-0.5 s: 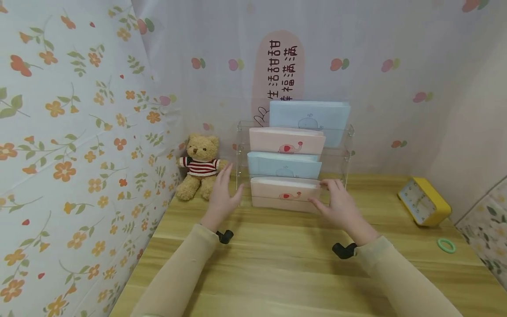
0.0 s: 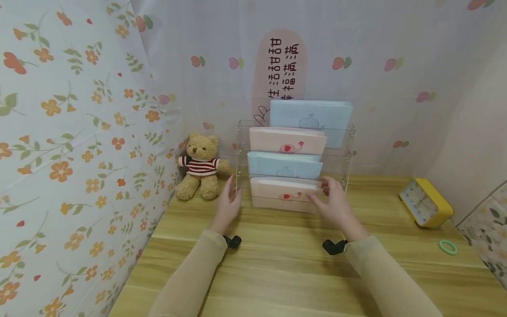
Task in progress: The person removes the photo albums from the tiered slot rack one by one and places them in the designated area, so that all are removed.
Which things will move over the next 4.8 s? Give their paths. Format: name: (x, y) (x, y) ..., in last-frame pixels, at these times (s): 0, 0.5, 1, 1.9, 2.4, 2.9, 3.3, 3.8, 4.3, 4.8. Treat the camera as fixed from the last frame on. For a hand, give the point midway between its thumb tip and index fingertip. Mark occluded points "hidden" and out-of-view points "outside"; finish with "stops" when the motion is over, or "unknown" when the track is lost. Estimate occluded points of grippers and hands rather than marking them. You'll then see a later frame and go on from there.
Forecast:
pink elephant photo album: (286, 195) (285, 195) (284, 194) (274, 201) (273, 223) (284, 236) (285, 244) (286, 253) stops
right hand: (316, 187) (310, 187) (306, 188) (302, 192) (298, 209) (303, 214) (303, 225) (301, 234) (302, 239) (301, 240)

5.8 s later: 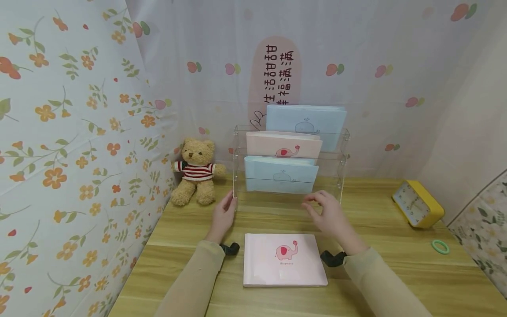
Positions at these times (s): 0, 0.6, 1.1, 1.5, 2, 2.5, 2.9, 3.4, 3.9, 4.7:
blue whale photo album: (280, 175) (280, 175) (280, 175) (280, 175) (280, 175) (280, 176) (280, 173) (281, 165) (277, 187) (279, 213)
right hand: (307, 204) (318, 169) (307, 162) (299, 162) (298, 166) (298, 167) (299, 165) (307, 161) (302, 180) (297, 201)

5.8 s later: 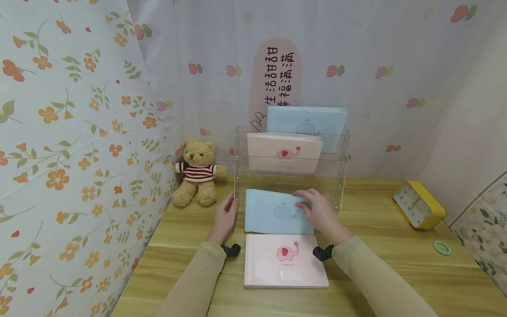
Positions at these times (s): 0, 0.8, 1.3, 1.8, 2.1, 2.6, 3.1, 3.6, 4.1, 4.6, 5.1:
pink elephant photo album: (284, 261) (284, 267) (286, 281) (287, 287) stops
blue whale photo album: (280, 212) (282, 217) (280, 227) (279, 234) stops
right hand: (298, 201) (300, 204) (297, 213) (296, 218) (296, 219) (295, 222) (296, 223) (296, 226) (305, 199) (322, 154) (311, 141)

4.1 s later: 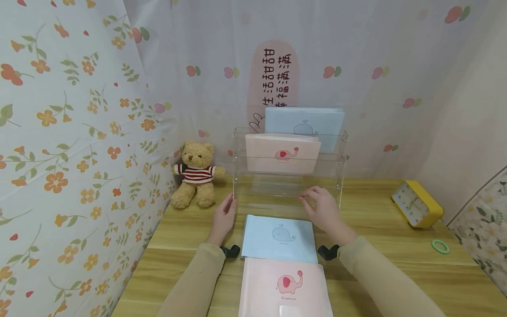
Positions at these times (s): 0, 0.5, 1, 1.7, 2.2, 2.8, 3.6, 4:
pink elephant photo album: (282, 154) (282, 154) (282, 154) (281, 155) (283, 143) (319, 177) (383, 212) (397, 209)
right hand: (304, 199) (320, 154) (309, 141) (301, 144) (310, 137) (352, 172) (426, 215) (437, 211)

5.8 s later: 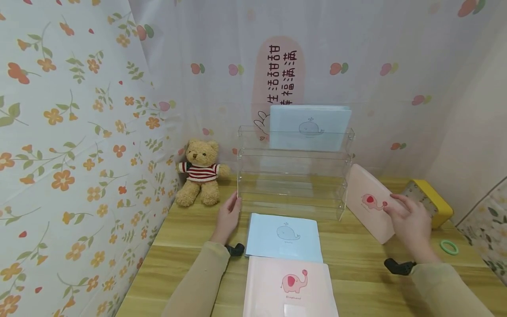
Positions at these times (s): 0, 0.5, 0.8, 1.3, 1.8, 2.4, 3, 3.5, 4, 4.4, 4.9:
pink elephant photo album: (372, 203) (368, 203) (365, 204) (362, 206) stops
right hand: (393, 203) (390, 210) (387, 214) (382, 218) (381, 221) (385, 224) (369, 171) (347, 119) (332, 111) stops

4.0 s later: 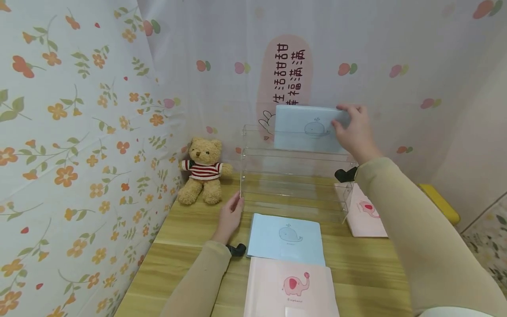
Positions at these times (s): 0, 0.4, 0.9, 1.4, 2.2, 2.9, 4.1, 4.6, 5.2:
blue whale photo album: (314, 129) (314, 129) (313, 125) (325, 114) (340, 192) (371, 238) (376, 251) (378, 257) (377, 268)
right hand: (339, 112) (338, 115) (341, 114) (359, 106) (375, 184) (404, 228) (402, 237) (400, 241) (391, 248)

